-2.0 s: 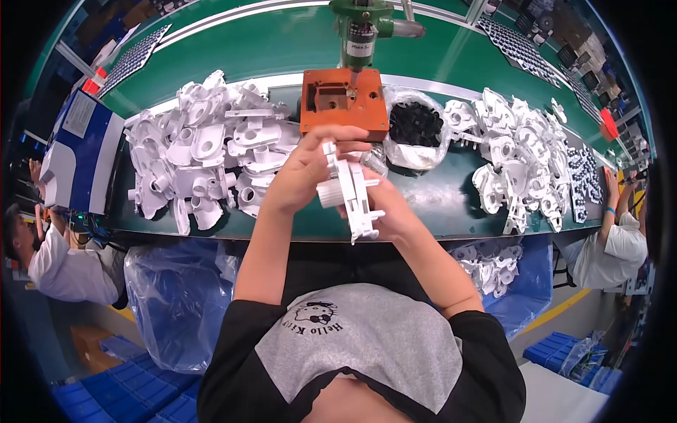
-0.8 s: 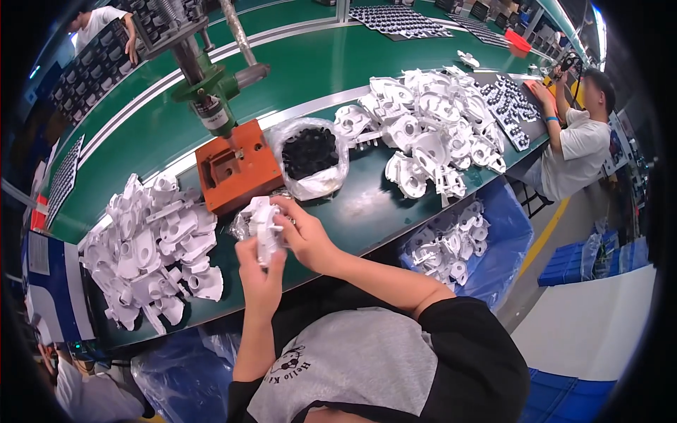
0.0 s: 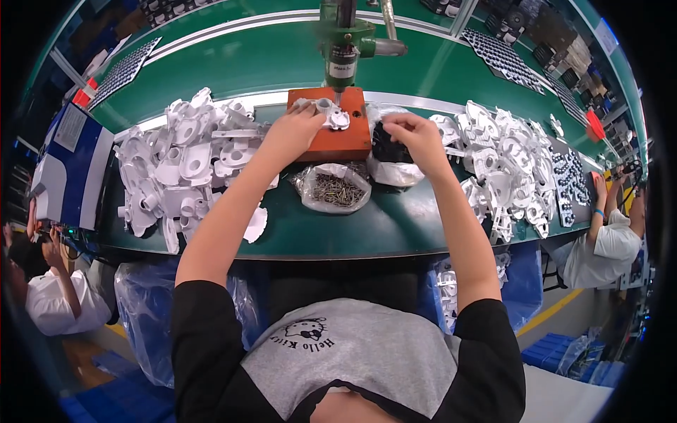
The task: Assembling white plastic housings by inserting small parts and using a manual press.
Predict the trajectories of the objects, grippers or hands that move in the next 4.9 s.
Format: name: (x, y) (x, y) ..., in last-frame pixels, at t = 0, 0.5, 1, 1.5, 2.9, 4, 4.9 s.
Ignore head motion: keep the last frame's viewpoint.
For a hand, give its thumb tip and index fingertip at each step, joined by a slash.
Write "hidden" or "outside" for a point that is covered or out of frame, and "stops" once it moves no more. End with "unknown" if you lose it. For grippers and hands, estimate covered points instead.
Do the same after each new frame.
white plastic housing assembly: (328, 114) (320, 113) (317, 113) (320, 116) (318, 115) (317, 112) (298, 118)
press lever with red grip: (388, 19) (388, 19) (388, 19) (388, 19) (388, 19) (388, 19) (416, 62)
small black cap: (384, 124) (340, 109) (337, 114) (337, 113) (337, 113) (337, 114) (327, 116)
left hand: (315, 124)/(317, 119) (331, 136)/(323, 123) (331, 136)/(324, 123) (330, 134)/(322, 123) (331, 135)/(323, 120) (330, 135)/(321, 119) (311, 140)/(302, 129)
right hand: (388, 128)/(386, 126) (348, 108)/(346, 97) (346, 121)/(345, 115) (343, 182)/(339, 176) (349, 101)/(346, 97) (342, 128)/(340, 113) (436, 69)/(437, 60)

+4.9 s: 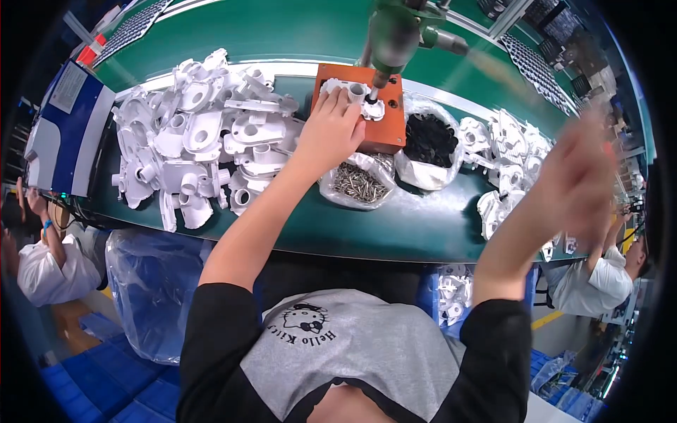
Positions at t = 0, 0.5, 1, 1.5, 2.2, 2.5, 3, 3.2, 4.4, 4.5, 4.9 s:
white plastic housing assembly: (359, 97) (398, 103) (349, 28) (523, 74) stops
white plastic housing: hidden hidden (295, 96) (295, 98) (350, 132) (379, 170) (394, 186) (421, 166) (382, 98) (382, 97) (378, 94)
white plastic bracket plate: hidden hidden hidden hidden (493, 146) (510, 141) (410, 185) (434, 177) hidden hidden hidden
press lever with red grip: (513, 82) (518, 55) (486, 32) stops
left hand: (361, 121)/(353, 107) (381, 104)/(380, 74) (344, 46)/(334, 23) (280, 96)/(288, 88) (326, 108)/(354, 89) (382, 125)/(384, 128) (402, 140)/(405, 137) (400, 158)/(396, 143) (379, 118)/(375, 108) stops

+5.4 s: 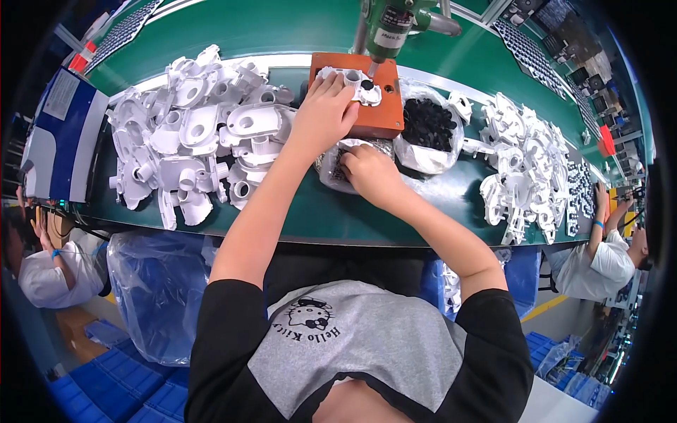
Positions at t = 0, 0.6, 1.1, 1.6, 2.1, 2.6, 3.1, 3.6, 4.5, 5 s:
white plastic housing: (349, 81) (346, 83) (341, 77) (340, 76) (366, 78) (394, 56) (421, 35) stops
white plastic housing: hidden hidden hidden hidden hidden hidden (250, 58) (348, 159) (353, 104) (358, 82)
white plastic bracket plate: (460, 106) (460, 106) (460, 106) (460, 106) (460, 106) (460, 106) (455, 100) (405, 150) hidden hidden
press lever with red grip: (445, 8) (445, 8) outside (475, 68) (513, 6) (446, 2) stops
right hand: (346, 168)/(347, 160) (371, 80)/(374, 78) (406, 15)/(399, 16) (560, 148)/(535, 120) (571, 42)/outside (454, 56)/(460, 50) (441, 99)/(463, 88) (409, 186)/(417, 113) (417, 140)/(427, 114) (447, 146)/(447, 136)

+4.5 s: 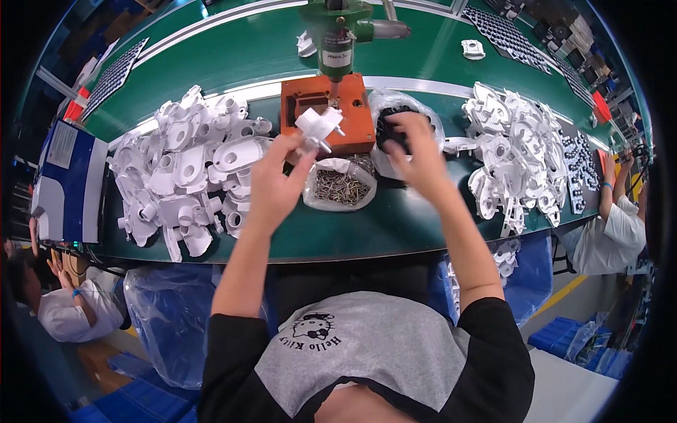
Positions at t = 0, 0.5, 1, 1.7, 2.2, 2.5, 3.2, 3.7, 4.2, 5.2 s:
white plastic housing: (318, 127) (327, 103) (322, 105) (317, 106) (319, 104) (322, 105) stops
small black cap: hidden hidden (435, 127) (332, 105) stops
left hand: (306, 151)/(303, 143) (319, 120)/(314, 114) (329, 131)/(320, 119) (319, 124)/(314, 118) stops
right hand: (390, 149)/(396, 122) (429, 148)/(428, 138) (441, 127)/(438, 117) (341, 109)/(337, 102) (337, 118)/(334, 105) (345, 149)/(345, 139) (337, 182)/(336, 178) (348, 96)/(349, 94) (343, 98)/(347, 96) outside

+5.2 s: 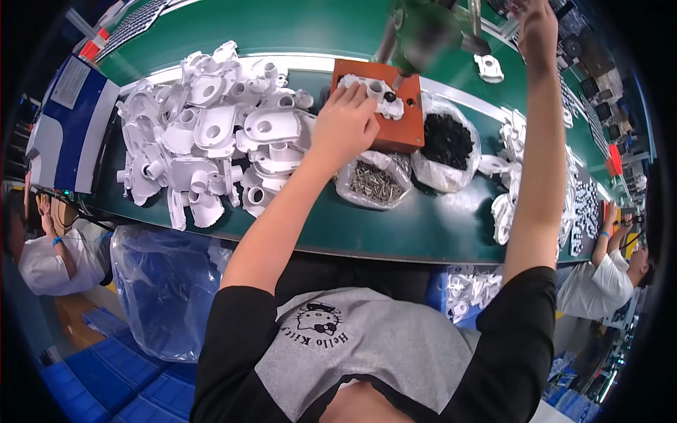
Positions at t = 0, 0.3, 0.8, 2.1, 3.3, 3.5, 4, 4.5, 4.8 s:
white plastic housing: (376, 94) (374, 95) (382, 94) (350, 43) (489, 70) stops
white plastic housing: hidden hidden (290, 101) (290, 101) hidden hidden (280, 59) (314, 127) (382, 175)
white plastic bracket plate: (493, 165) (493, 165) (493, 165) (482, 176) (489, 170) (483, 168) (492, 173) (509, 181) (455, 192)
press lever with red grip: (476, 19) (472, 16) (498, 124) (477, 23) stops
left hand: (366, 114)/(363, 104) (365, 120)/(364, 110) (365, 116)/(363, 105) (318, 42)/(309, 35) (298, 102)/(299, 90) (281, 94)/(281, 92) (266, 39)/(259, 44) (285, 84)/(297, 87) (336, 143)/(337, 135)
right hand: (523, 2)/outside outside (508, 254)/(493, 250) (465, 180)/(485, 167) (484, 176)/(489, 168) (479, 175)/(484, 167) (485, 180)/(491, 173) (511, 171)/(512, 164) (463, 186)/(450, 168)

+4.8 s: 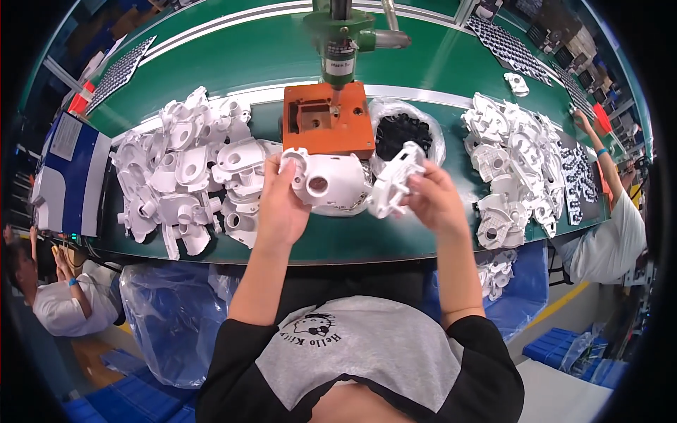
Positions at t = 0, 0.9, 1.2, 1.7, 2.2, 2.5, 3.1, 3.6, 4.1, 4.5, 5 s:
white plastic housing: (328, 180) (316, 199) (329, 223) (314, 200) (326, 189) (329, 188) (334, 189) (335, 190) (329, 115) (332, 110) (322, 113)
white plastic bracket plate: (396, 181) (355, 200) (352, 212) (338, 206) (347, 192) (348, 192) (351, 193) (347, 195) hidden hidden hidden
left hand: (287, 160)/(289, 153) (320, 222)/(307, 190) (329, 232)/(326, 201) (313, 211)/(301, 186) (326, 209)/(318, 194) (322, 204)/(326, 205) (322, 201)/(328, 208) (330, 211)/(329, 209) (313, 128)/(313, 124) (323, 120)/(319, 113) (331, 133)/(321, 121)
right hand: (413, 174)/(397, 160) (367, 190)/(348, 184) (366, 194)/(346, 187) (345, 210)/(335, 185) (357, 197)/(357, 178) (359, 199)/(362, 190) (361, 193)/(365, 195) (356, 199)/(367, 187) (396, 143)/(399, 138) (403, 143)/(404, 140) (373, 105)/(372, 99)

